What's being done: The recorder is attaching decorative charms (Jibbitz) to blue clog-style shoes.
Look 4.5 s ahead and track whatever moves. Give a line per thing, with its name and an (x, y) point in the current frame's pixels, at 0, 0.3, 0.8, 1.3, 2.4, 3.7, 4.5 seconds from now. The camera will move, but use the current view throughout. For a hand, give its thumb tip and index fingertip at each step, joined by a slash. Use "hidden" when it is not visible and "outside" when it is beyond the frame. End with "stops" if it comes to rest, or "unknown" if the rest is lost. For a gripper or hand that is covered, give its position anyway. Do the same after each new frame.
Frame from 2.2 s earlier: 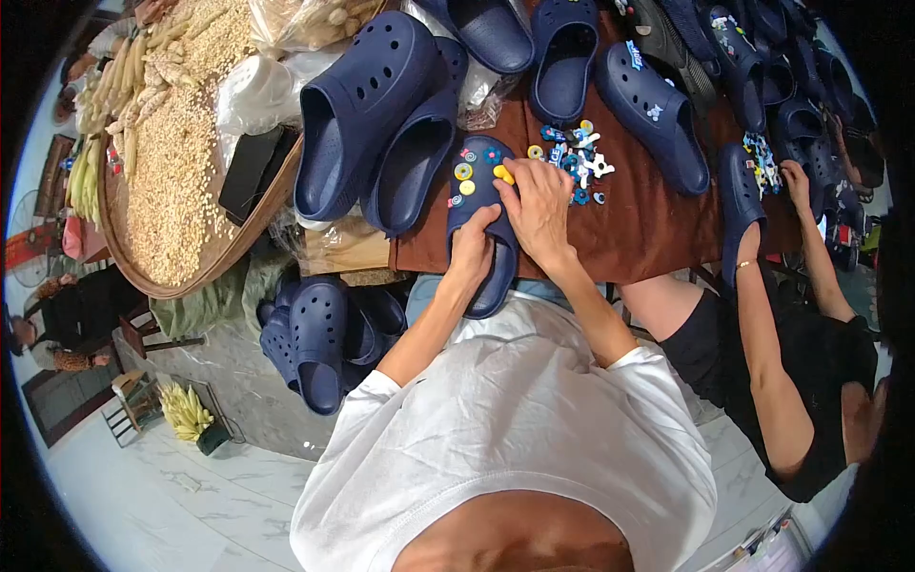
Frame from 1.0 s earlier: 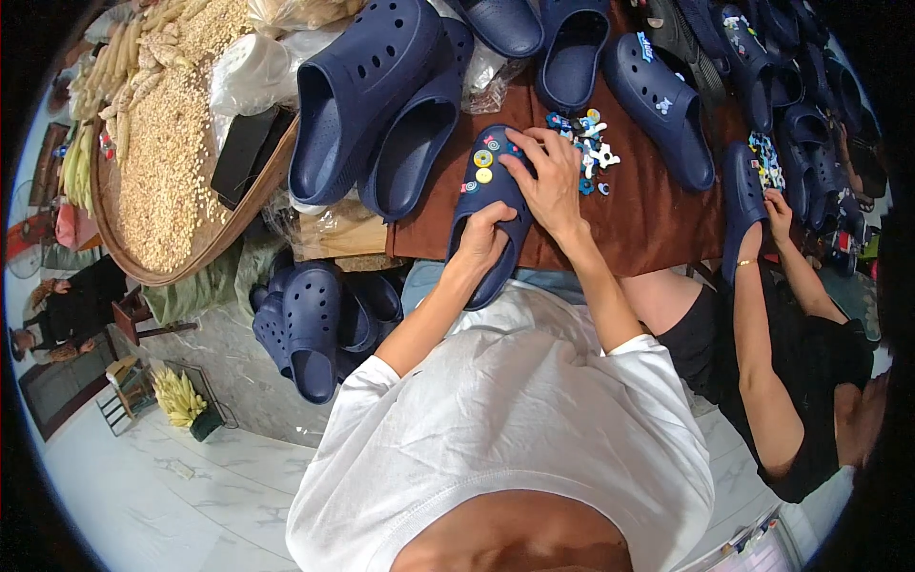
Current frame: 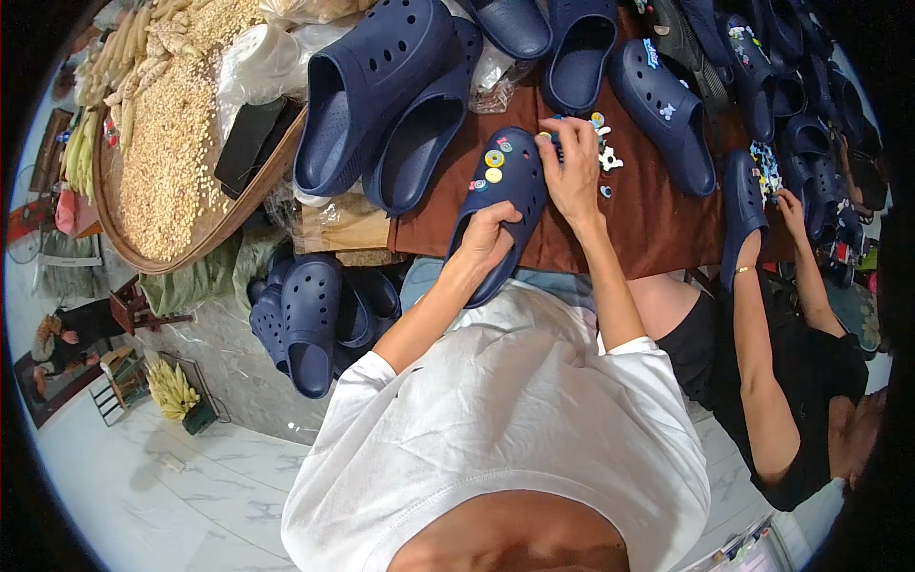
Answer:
navy blue clog: (500, 209) (495, 215) (494, 211) (496, 211) (490, 213) (503, 199) (500, 187)
left hand: (518, 215)/(522, 183) (519, 221)/(525, 182) (516, 216)/(522, 179) (507, 194)/(507, 173) (487, 196)/(492, 183) (467, 194)/(485, 185) (457, 206)/(474, 201)
right hand: (543, 138)/(546, 123) (509, 150)/(507, 137) (526, 153)/(528, 153) (535, 137)/(531, 127) (500, 184)/(495, 165) (559, 148)/(565, 138) (473, 200)/(478, 196)

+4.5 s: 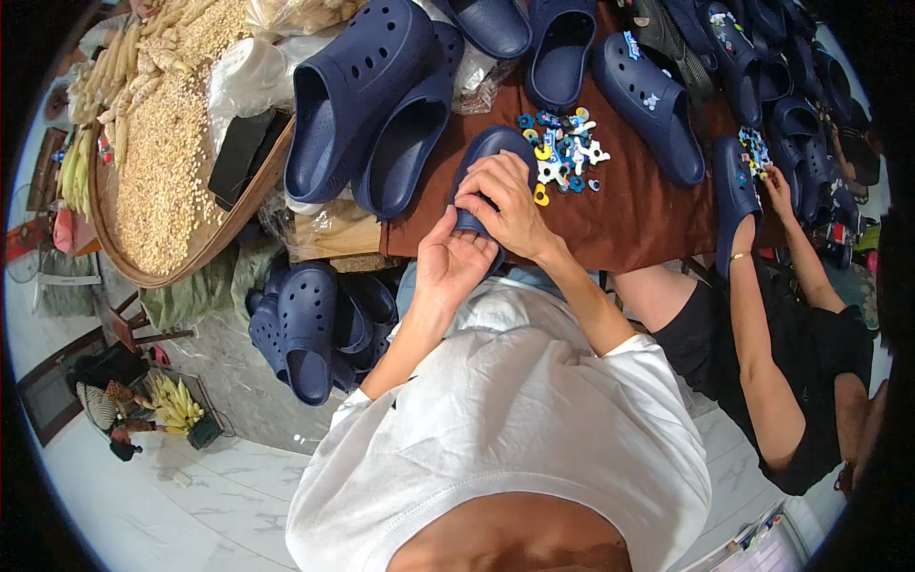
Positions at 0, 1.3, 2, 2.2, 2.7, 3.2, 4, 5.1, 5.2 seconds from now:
navy blue clog: (489, 186) (466, 206) outside outside outside stops
navy blue clog: (560, 50) (560, 50) (560, 50) (560, 50) (560, 50) (560, 50) (571, 56) (476, 202) (477, 202)
green and yellow charm: hidden outside outside outside outside outside outside (479, 127) (482, 128)
left hand: (447, 207)/(463, 201) (472, 193)/(475, 183) outside outside outside (482, 199)/(493, 183) (480, 194)/(489, 179) (459, 225)/(441, 179) (460, 227)/(442, 180)
right hand: (461, 200)/(467, 196) (527, 145)/(525, 126) (552, 190)/(549, 181) (548, 188)/(545, 181) (551, 192)/(546, 183) (572, 105)/(580, 90) (593, 82)/(606, 76) (564, 122)/(568, 102) (564, 69)/(570, 49)

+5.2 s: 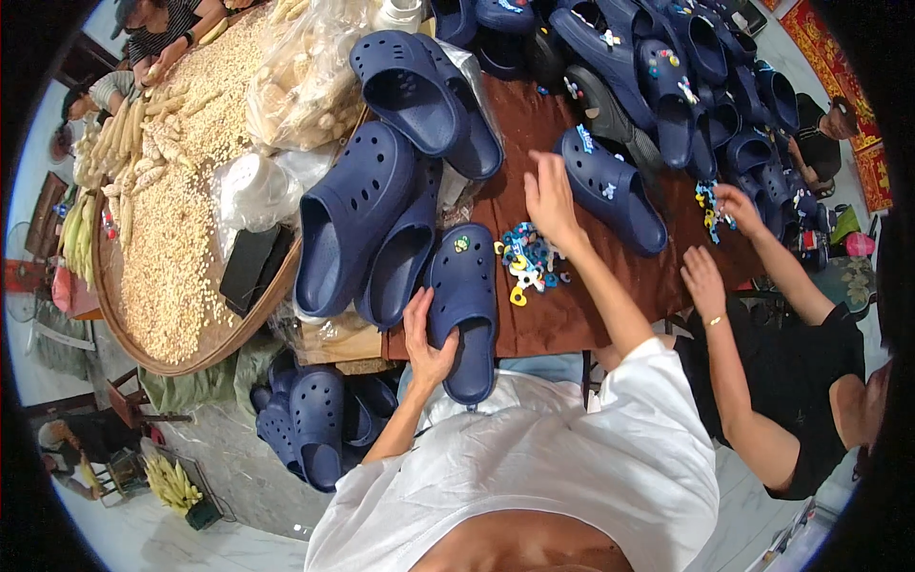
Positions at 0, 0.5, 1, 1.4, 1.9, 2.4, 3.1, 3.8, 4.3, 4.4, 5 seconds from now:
navy blue clog: (463, 307) (464, 307) (464, 310) (464, 308) (469, 331) (467, 331) (468, 329) (470, 330) (466, 327) (463, 328) (458, 325)
green and yellow charm: (462, 243) (462, 246) (464, 248) (461, 242) (480, 266) (482, 261) (480, 262) (479, 262) (480, 260) (481, 262) (486, 266)
small blue charm: (543, 90) (544, 92) (539, 140) (531, 194) hidden hidden hidden hidden hidden hidden hidden
left hand: (450, 331)/(431, 291) (453, 344)/(433, 299) (452, 344)/(434, 300) (449, 333)/(435, 292) (452, 347)/(443, 308) (480, 278)/(474, 250) (482, 262)/(469, 258) (467, 282)/(465, 269) (475, 356)/(481, 348) (469, 338)/(475, 329) (460, 282)/(475, 266)
right hand: (529, 175)/(533, 155) (526, 106)/(534, 86) (531, 113)/(531, 106) (534, 198)/(532, 184) (537, 258)/(534, 246) (506, 265)/(507, 250) (503, 263)/(501, 243) (502, 261)/(501, 243) (471, 270)/(482, 239) (472, 271)/(485, 241) (476, 272)/(489, 248)

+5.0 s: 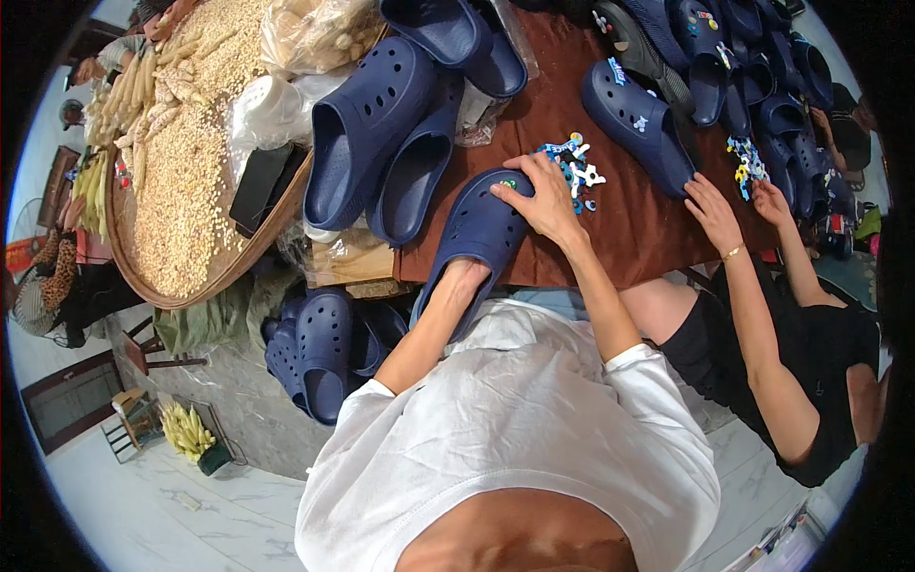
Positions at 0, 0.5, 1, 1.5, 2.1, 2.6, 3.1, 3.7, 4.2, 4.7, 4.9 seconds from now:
navy blue clog: (475, 246) (472, 248) (476, 245) (479, 245) (467, 228) (472, 206) (479, 213) (478, 203) stops
green and yellow charm: (508, 184) (514, 175) (520, 166) hidden hidden hidden hidden hidden hidden hidden hidden
left hand: (479, 202)/(496, 187) (479, 203)/(495, 186) (487, 203)/(505, 190) (478, 227)/(492, 219) (463, 227)/(476, 221) (483, 221)/(484, 203) (452, 249)/(444, 222) (446, 237)/(444, 210) (490, 254)/(489, 227) (494, 184)/(500, 181) (492, 188)/(499, 188)
right hand: (496, 190)/(511, 168) (495, 183)/(507, 172) (530, 158)/(528, 159) (553, 162)/(565, 164) (503, 218)/(512, 188) (495, 222)/(502, 185) (500, 228)/(519, 192) (530, 218)/(532, 202) (545, 188)/(551, 174) (545, 193)/(549, 182) (545, 196)/(549, 189)

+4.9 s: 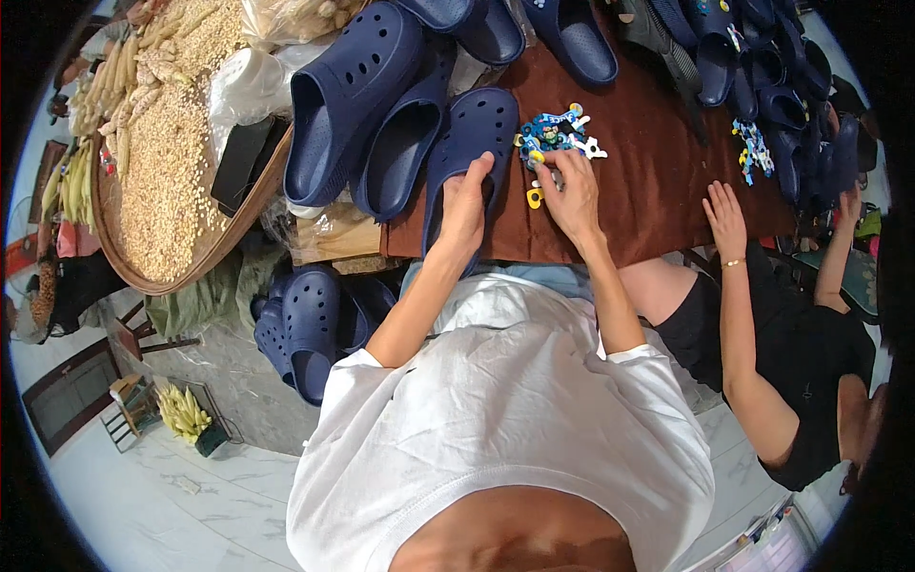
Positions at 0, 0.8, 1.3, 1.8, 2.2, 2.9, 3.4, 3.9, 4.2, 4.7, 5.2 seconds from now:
navy blue clog: (469, 172) (462, 207) (465, 209) (463, 210) stops
yellow heart charm: (535, 197) (535, 197) (535, 197) (535, 197) (533, 198) (530, 198) (531, 197) (515, 181) (507, 179) (508, 181) (504, 186)
round yellow and blue charm: (538, 156) (505, 201) (506, 208) (503, 205) (502, 204) (501, 204) (503, 205) (504, 206) (505, 208) (505, 214) (500, 221)
left hand: (485, 158)/(492, 158) (502, 209)/(494, 201) (503, 215)/(493, 207) (502, 223)/(496, 216) (502, 222)/(493, 209) (503, 222)/(495, 211) (501, 216)/(487, 198) (496, 224)/(494, 201) (495, 229)/(492, 202) (496, 241)/(489, 209) (491, 245)/(485, 215)
right hand: (541, 167)/(546, 160) (511, 209)/(517, 212) (513, 208)/(517, 216) (506, 205)/(508, 215) (507, 205)/(510, 198) (533, 197)/(529, 189) (531, 208)/(540, 192) (517, 186)/(516, 182) (510, 178)/(511, 168) (510, 179)/(512, 169) (506, 185)/(513, 177)

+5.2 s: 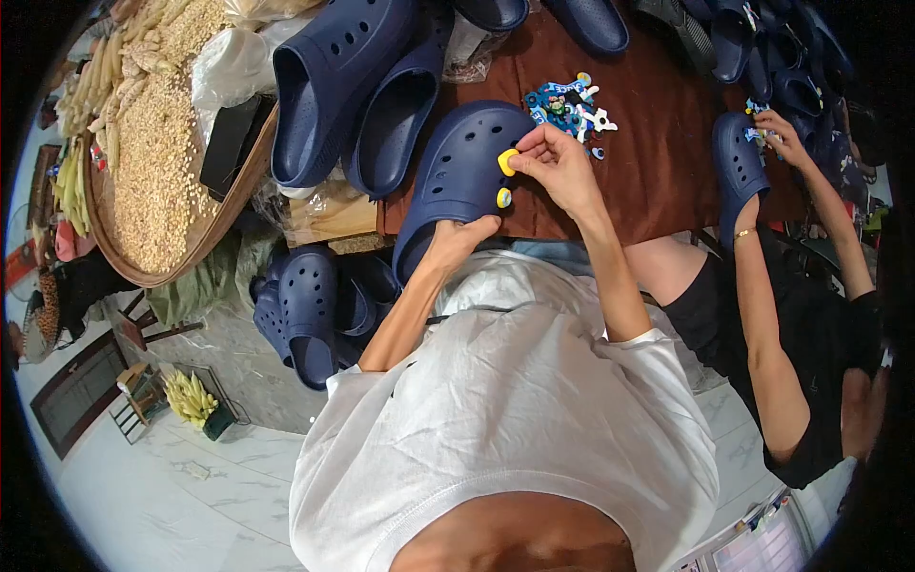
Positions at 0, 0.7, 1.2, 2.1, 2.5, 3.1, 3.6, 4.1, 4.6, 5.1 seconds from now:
left hand: (494, 224)/(487, 191) (486, 204)/(490, 197) (485, 210)/(490, 200) (486, 202)/(488, 198) (486, 204)/(490, 197) (488, 206)/(492, 195) (482, 221)/(486, 201) (485, 225)/(487, 207) stops
right hand: (509, 160)/(517, 152) (507, 159)/(529, 137) (503, 160)/(536, 126) (513, 167)/(515, 143) (511, 167)/(504, 143) (510, 168)/(509, 142) (507, 172)/(539, 126) (505, 172)/(532, 126) (516, 179)/(533, 127) (509, 179)/(532, 128)

